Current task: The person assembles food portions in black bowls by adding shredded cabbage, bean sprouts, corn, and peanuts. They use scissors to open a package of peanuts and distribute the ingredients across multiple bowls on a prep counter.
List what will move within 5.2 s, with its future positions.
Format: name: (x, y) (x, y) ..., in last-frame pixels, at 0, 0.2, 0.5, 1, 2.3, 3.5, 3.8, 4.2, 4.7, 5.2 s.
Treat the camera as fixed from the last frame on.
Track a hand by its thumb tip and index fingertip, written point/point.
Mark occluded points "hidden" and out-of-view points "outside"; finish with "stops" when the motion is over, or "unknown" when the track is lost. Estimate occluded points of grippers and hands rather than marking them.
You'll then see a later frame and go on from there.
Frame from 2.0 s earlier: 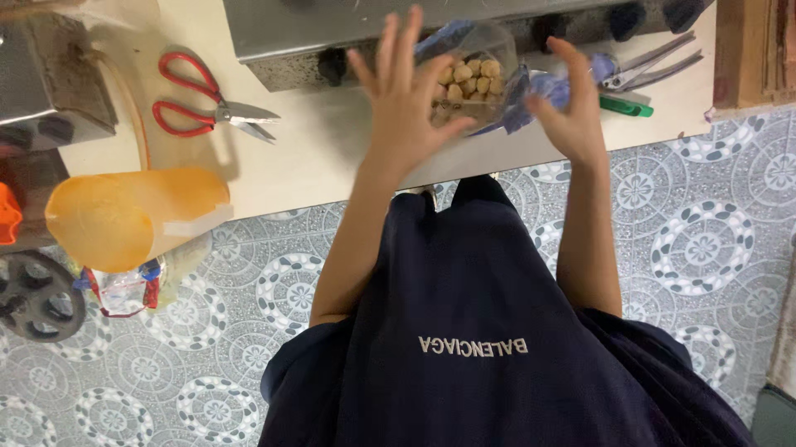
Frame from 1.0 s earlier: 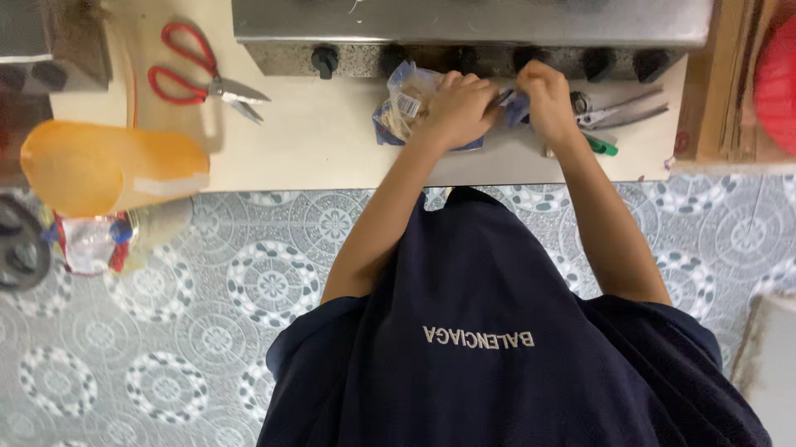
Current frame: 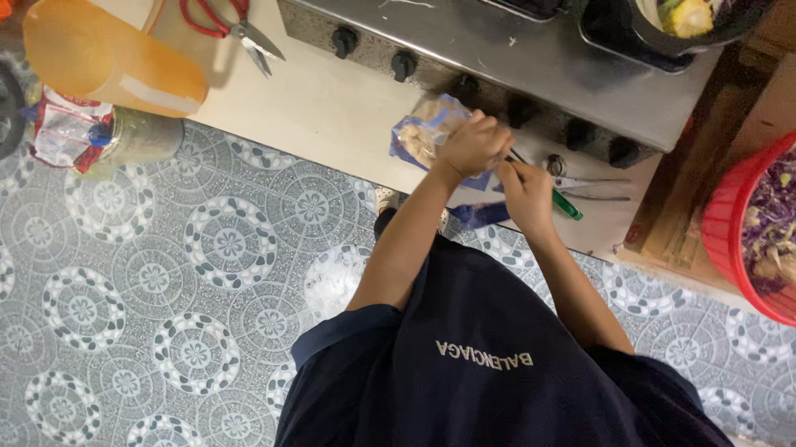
clear and blue plastic bag of round beige food pieces: (433, 137) (437, 138) (444, 141) (443, 147) (467, 157) (467, 157) (467, 157) (467, 157) (467, 157) (457, 175)
blue plastic bag top strip: (480, 215) (486, 224) (492, 245) (625, 194) (551, 132) (551, 132) (551, 132) (551, 132) (551, 132) (534, 120)
red-handled scissors: (236, 27) (236, 27) (236, 27) (236, 27) (236, 27) (251, 61) (269, 191) (364, 276) (477, 304) (525, 249)
left hand: (514, 142)/(503, 146) (518, 148)/(511, 151) (523, 156)/(516, 160) (530, 158)/(526, 140) (274, 85)/(276, 86) (279, 151)/(291, 155) (250, 175)/(300, 191) (366, 277)/(389, 263) (467, 290)/(478, 273) (537, 162)/(520, 102)
right hand: (504, 165)/(505, 181) (511, 174)/(511, 195) (516, 189)/(510, 207) (549, 173)/(556, 165) (227, 36)/(227, 27) (228, 66)/(244, 41) (260, 216)/(253, 199) (362, 336)/(351, 327) (451, 316)/(468, 300) (480, 263)/(543, 246)

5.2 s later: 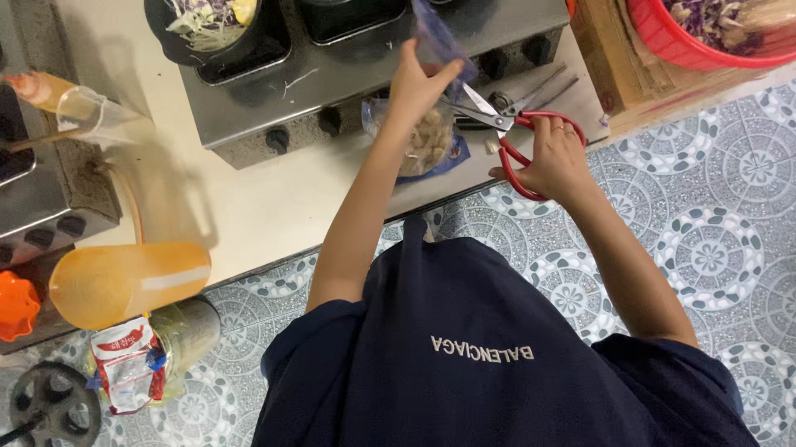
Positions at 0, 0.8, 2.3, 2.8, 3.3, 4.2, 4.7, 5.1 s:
clear and blue plastic bag of round beige food pieces: (423, 137) (410, 119) (391, 100) (391, 100) (391, 100) hidden hidden hidden
blue plastic bag top strip: (438, 40) outside (454, 111) (309, 252) (234, 325) (134, 397) (106, 388) (94, 371)
red-handled scissors: (516, 134) (509, 93) (544, 56) (544, 56) hidden hidden hidden hidden
left hand: (464, 59)/(416, 35) (480, 0)/(468, 6) (489, 138)/(475, 142) (355, 283)/(342, 295) (289, 352)/(290, 355) (116, 441)/(125, 437) (68, 421)/(72, 418) (56, 424)/(62, 422)
right hand: (492, 175)/(528, 120) (503, 108)/(522, 87) (499, 105)/(492, 94) (361, 263)/(365, 259) (263, 347)/(260, 348) (95, 428)/(93, 425) (54, 418)/(64, 414) (10, 423)/(6, 412)

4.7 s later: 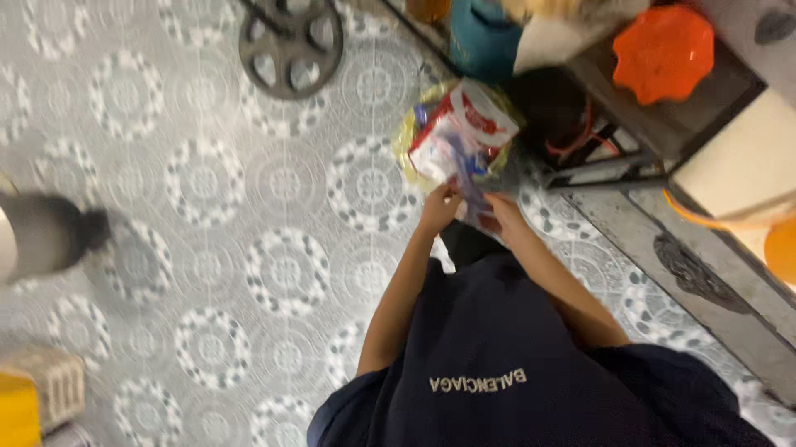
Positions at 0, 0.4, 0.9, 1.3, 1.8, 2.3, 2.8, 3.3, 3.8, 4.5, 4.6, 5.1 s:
blue plastic bag top strip: (465, 180) (472, 156) (455, 179) (455, 196) (455, 214) (455, 214) (486, 228) (469, 160) (454, 157) stops
left hand: (464, 190)/(459, 187) (433, 165)/(428, 165) (388, 173)/(389, 167) (405, 192)/(404, 187) (412, 253)/(410, 246) (424, 226)/(421, 226) (454, 232)/(452, 231) (432, 190)/(431, 181) (436, 199)/(432, 177) (547, 416)/(575, 393) outside/(601, 429) outside
right hand: (481, 187)/(478, 187) (456, 143)/(459, 129) (418, 154)/(434, 152) (425, 203)/(431, 206) (435, 243)/(438, 243) (426, 221)/(434, 212) (473, 227)/(484, 232) (433, 188)/(455, 180) (440, 213)/(466, 202) (572, 436)/(594, 445) outside outside

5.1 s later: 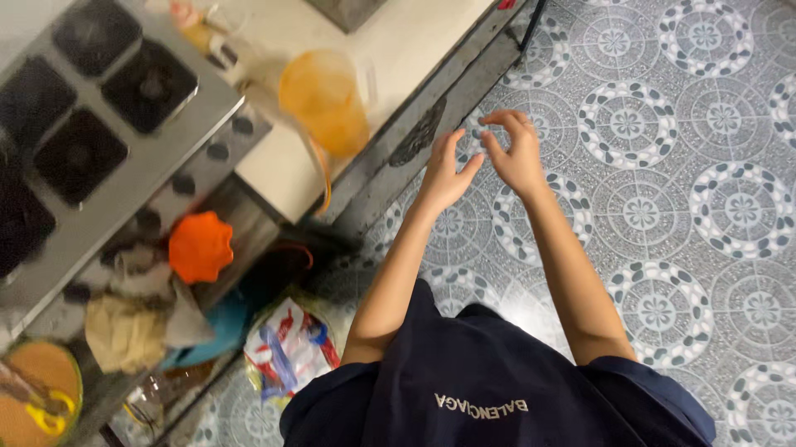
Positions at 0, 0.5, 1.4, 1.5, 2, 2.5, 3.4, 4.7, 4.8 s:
left hand: (486, 150)/(465, 118) (527, 25)/(507, 6) outside outside outside outside outside outside outside
right hand: (481, 130)/(483, 118) (541, 9)/(539, 0) outside outside outside outside outside outside outside

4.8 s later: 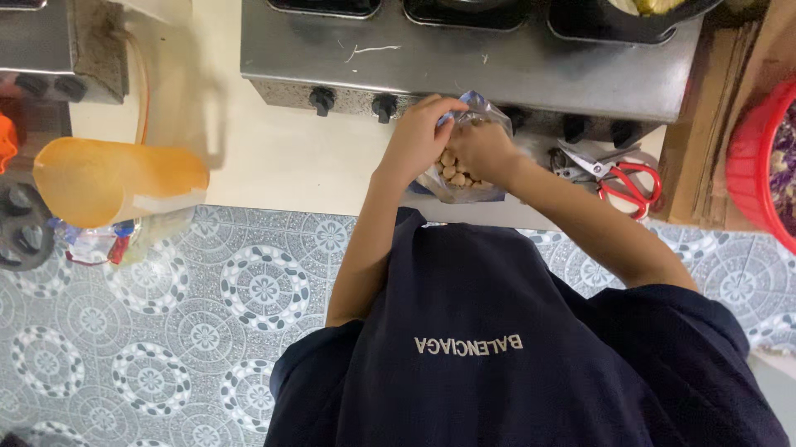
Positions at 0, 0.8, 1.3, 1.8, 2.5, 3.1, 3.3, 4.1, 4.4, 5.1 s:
clear and blue plastic bag of round beige food pieces: (463, 155) (462, 149) (460, 150) (465, 155) (443, 144) (459, 149) (463, 153) (447, 165) (445, 160) (455, 157)
round beige food piece: hidden hidden hidden hidden hidden hidden hidden (460, 85) outside hidden
left hand: (451, 120)/(464, 107) (438, 113)/(452, 98) (447, 112)/(459, 102) (462, 122)/(473, 113) (425, 64)/(420, 34) (446, 137)/(447, 117) (441, 132)/(445, 127) (438, 108)/(432, 88) (437, 85)/(426, 46) (442, 139)/(447, 117)
right hand: (462, 147)/(460, 142) outside (481, 157)/(475, 149) (467, 149)/(466, 126) outside (474, 164)/(470, 154) (467, 150)/(462, 131) (460, 95)/(467, 76) outside (442, 168)/(445, 158)

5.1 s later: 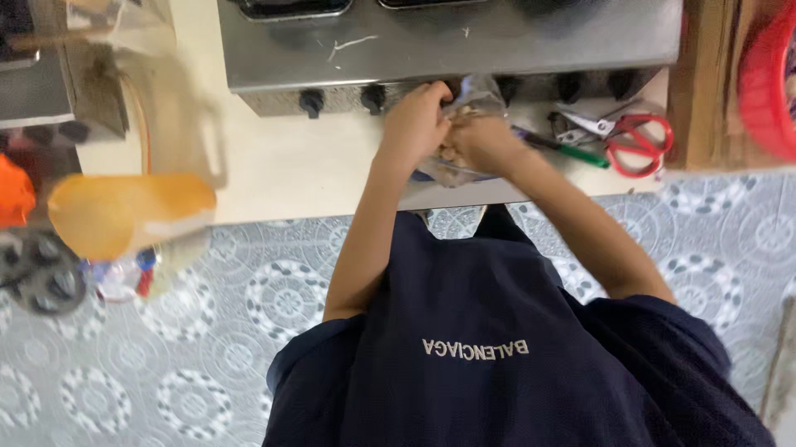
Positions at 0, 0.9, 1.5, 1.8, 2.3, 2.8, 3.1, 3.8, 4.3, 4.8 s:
clear and blue plastic bag of round beige food pieces: (460, 137) (462, 118) (472, 119) (461, 129) (467, 149) (472, 149) (465, 141) (465, 132) (469, 130) (534, 88)
left hand: (444, 120)/(446, 96) outside (460, 83)/(440, 53) (434, 100)/(439, 91) (487, 79)/(491, 61) (536, 33)/outside (467, 107)/(463, 79) (444, 105)/(442, 101) (471, 88)/(460, 70) outside
right hand: (448, 151)/(449, 141) outside (475, 128)/(471, 121) (460, 144)/(464, 130) (506, 102)/(502, 90) outside (485, 125)/(480, 112) (446, 138)/(450, 124) (460, 141)/(448, 123) outside

